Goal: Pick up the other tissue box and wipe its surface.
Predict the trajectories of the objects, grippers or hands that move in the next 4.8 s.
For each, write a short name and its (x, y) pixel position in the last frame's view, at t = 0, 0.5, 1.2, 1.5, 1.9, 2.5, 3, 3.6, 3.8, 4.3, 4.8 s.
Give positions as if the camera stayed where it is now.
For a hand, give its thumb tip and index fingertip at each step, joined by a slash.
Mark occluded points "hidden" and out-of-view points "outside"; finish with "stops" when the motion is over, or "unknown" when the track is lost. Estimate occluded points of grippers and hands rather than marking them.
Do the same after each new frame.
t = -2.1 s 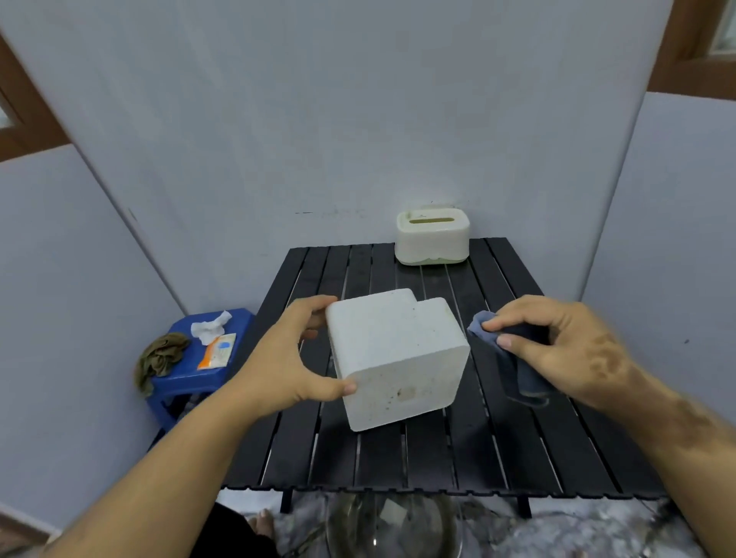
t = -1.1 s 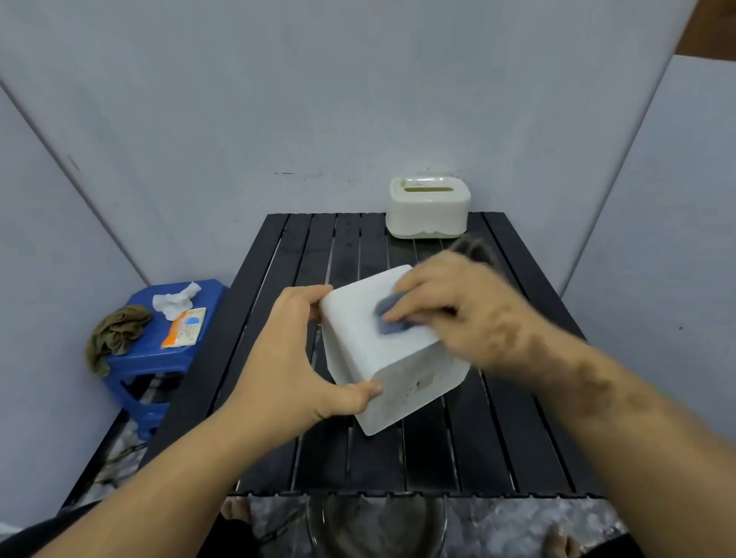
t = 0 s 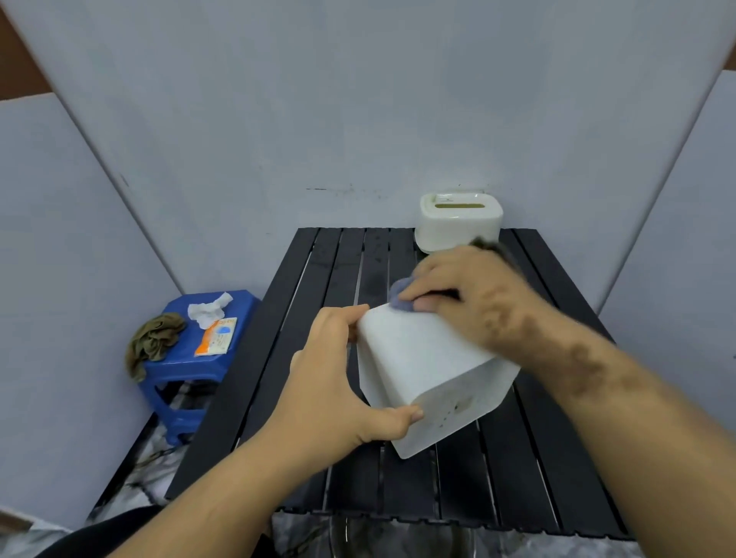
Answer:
white tissue box with wooden lid: (435, 369) (444, 367) (434, 373) (433, 373) (438, 374) (460, 376) (465, 351) (421, 369) (427, 373) (433, 374) (436, 377)
blue-gray cleaning cloth: (419, 291) (472, 284) (459, 338) (429, 374) (487, 360) (603, 358) (595, 381) (553, 382) (548, 360) (507, 327) (465, 323)
left hand: (421, 426)/(383, 320) (425, 425)/(384, 317) (422, 428)/(385, 321) (421, 424)/(381, 318) (422, 422)/(380, 315) (517, 365)/(450, 315) (449, 377)/(438, 264) (371, 407)/(358, 319) (374, 415)/(366, 329) (384, 419)/(376, 325) (388, 426)/(374, 329)
right hand: (414, 303)/(399, 300) (469, 283)/(455, 279) (453, 352)/(432, 357) (430, 387)/(401, 396) (479, 361)/(456, 365) (582, 349)/(568, 343) (566, 359)/(550, 355) (534, 368)/(517, 358) (534, 338)/(520, 325) (504, 328)/(482, 325) (468, 322)/(449, 329)

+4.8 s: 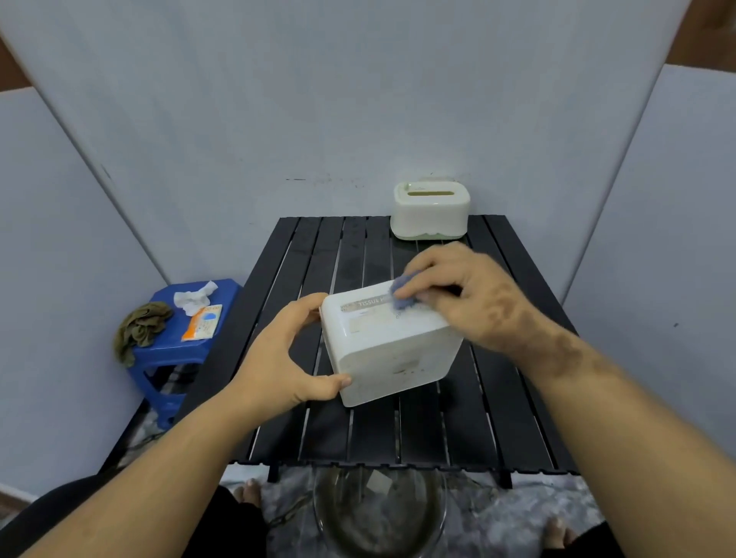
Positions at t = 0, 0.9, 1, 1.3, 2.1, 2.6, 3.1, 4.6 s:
white tissue box with wooden lid: (392, 341) (361, 341) (363, 340) (384, 341) (400, 335) (382, 325) (381, 331) (382, 333)
blue-gray cleaning cloth: (414, 291) (455, 341) (454, 341) (469, 344) (509, 325) (398, 322) (415, 269) (396, 260)
left hand: (350, 383)/(338, 301) (299, 407)/(294, 327) (308, 404)/(299, 317) (328, 389)/(323, 304) (408, 345)/(419, 281) (345, 367)/(341, 287) (342, 369)/(338, 290) (327, 300)/(319, 317)
right hand: (417, 290)/(400, 296) (438, 329)/(427, 313) (436, 327)/(429, 312) (455, 320)/(449, 306) (490, 302)/(491, 285) (387, 340)/(357, 333) (407, 275)/(384, 260) (398, 268)/(391, 255)

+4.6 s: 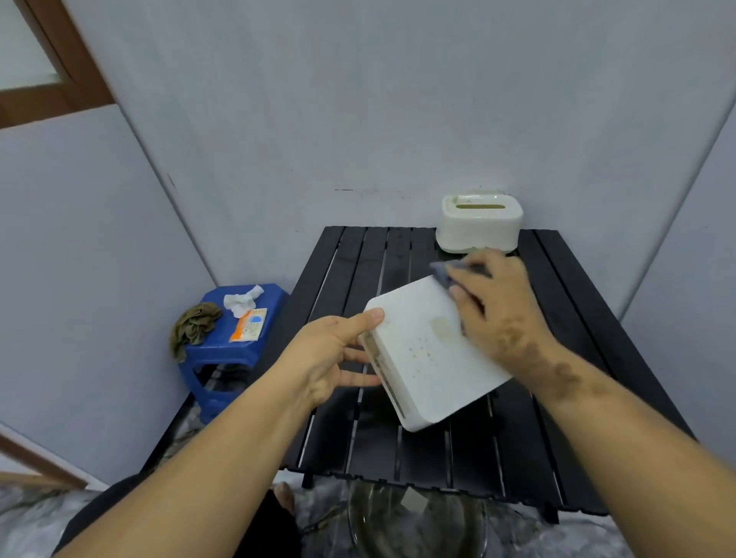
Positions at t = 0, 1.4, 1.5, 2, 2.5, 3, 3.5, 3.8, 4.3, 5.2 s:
white tissue box with wooden lid: (437, 351) (431, 342) (422, 344) (424, 344) (426, 343) (432, 340) (431, 341) (432, 341) (423, 346) (434, 352)
blue-gray cleaning cloth: (455, 276) (453, 279) (419, 297) (426, 318) (463, 320) (422, 403) (447, 400) (411, 385) (422, 323) (441, 274)
left hand: (385, 314)/(371, 329) (390, 337)/(378, 310) (389, 335)/(377, 310) (386, 336)/(378, 312) (384, 335)/(375, 317) (381, 333)/(372, 314) (381, 332)/(374, 315) (380, 332)/(372, 314) (379, 336)/(371, 316) (388, 341)/(378, 315)
right hand: (458, 285)/(451, 271) (470, 289)/(449, 272) (436, 309)/(410, 292) (437, 332)/(417, 313) (479, 328)/(458, 314) (449, 403)/(422, 404) (466, 396)/(441, 397) (433, 393)/(410, 390) (430, 334)/(412, 323) (456, 281)/(436, 271)

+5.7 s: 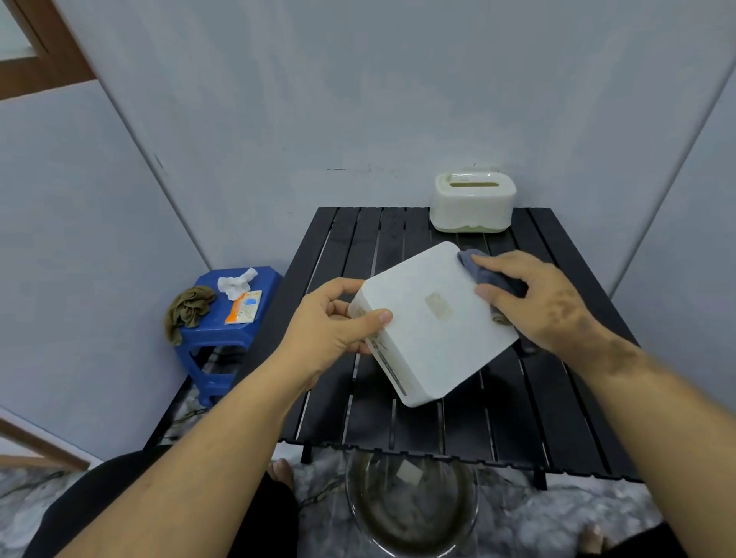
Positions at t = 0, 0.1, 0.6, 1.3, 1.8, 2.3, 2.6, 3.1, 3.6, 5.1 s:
white tissue box with wooden lid: (434, 323) (432, 324) (438, 312) (430, 301) (435, 307) (443, 310) (444, 317) (459, 334) (461, 352) (459, 355)
blue-gray cleaning cloth: (488, 280) (503, 303) (529, 356) (517, 336) (491, 270) (512, 272) (498, 262) (532, 303) (525, 323) (534, 358)
left hand: (385, 319)/(372, 293) (385, 320)/(372, 293) (383, 325)/(367, 279) (386, 342)/(367, 284) (397, 354)/(374, 287) (399, 360)/(381, 287) (399, 367)/(382, 290) (415, 378)/(409, 322) (429, 402)/(424, 384) (426, 402)/(420, 320)
right hand: (480, 289)/(471, 258) (486, 308)/(481, 273) (516, 333)/(515, 296) (508, 323)/(500, 295) (491, 283)/(477, 250) (511, 278)/(502, 244) (498, 269)/(485, 231) (542, 294)/(519, 274) (530, 330)/(517, 295) (482, 406)/(528, 326)

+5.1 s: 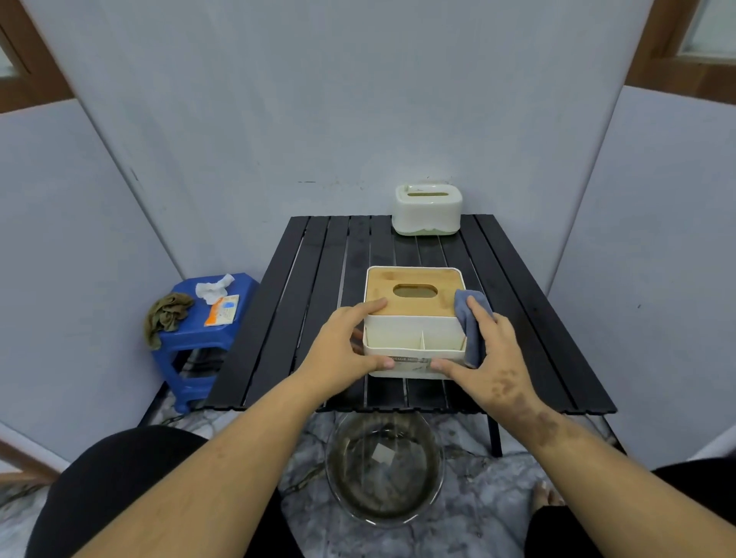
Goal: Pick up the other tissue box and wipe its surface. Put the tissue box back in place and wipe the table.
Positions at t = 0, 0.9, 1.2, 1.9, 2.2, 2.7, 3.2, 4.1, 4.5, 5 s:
white tissue box with wooden lid: (415, 321) (334, 217) stops
blue-gray cleaning cloth: (471, 320) (370, 210) (359, 207) (368, 212) (437, 244) (503, 340) (339, 352) (323, 321) (338, 286) (431, 263)
left hand: (392, 364)/(384, 299) (318, 240)/(310, 203) (317, 232)/(311, 202) (321, 228)/(305, 194) (322, 281)/(322, 268) (308, 358)/(302, 340) (284, 355)/(291, 337) (277, 357)/(277, 337) stops
right hand: (435, 360)/(467, 297) (345, 239)/(365, 198) (338, 230)/(355, 196) (368, 209)/(370, 193) (427, 237)/(436, 211) (507, 358)/(505, 327) (349, 366)/(334, 341) (337, 333)/(318, 321) (335, 302)/(328, 285) (430, 275)/(429, 269)

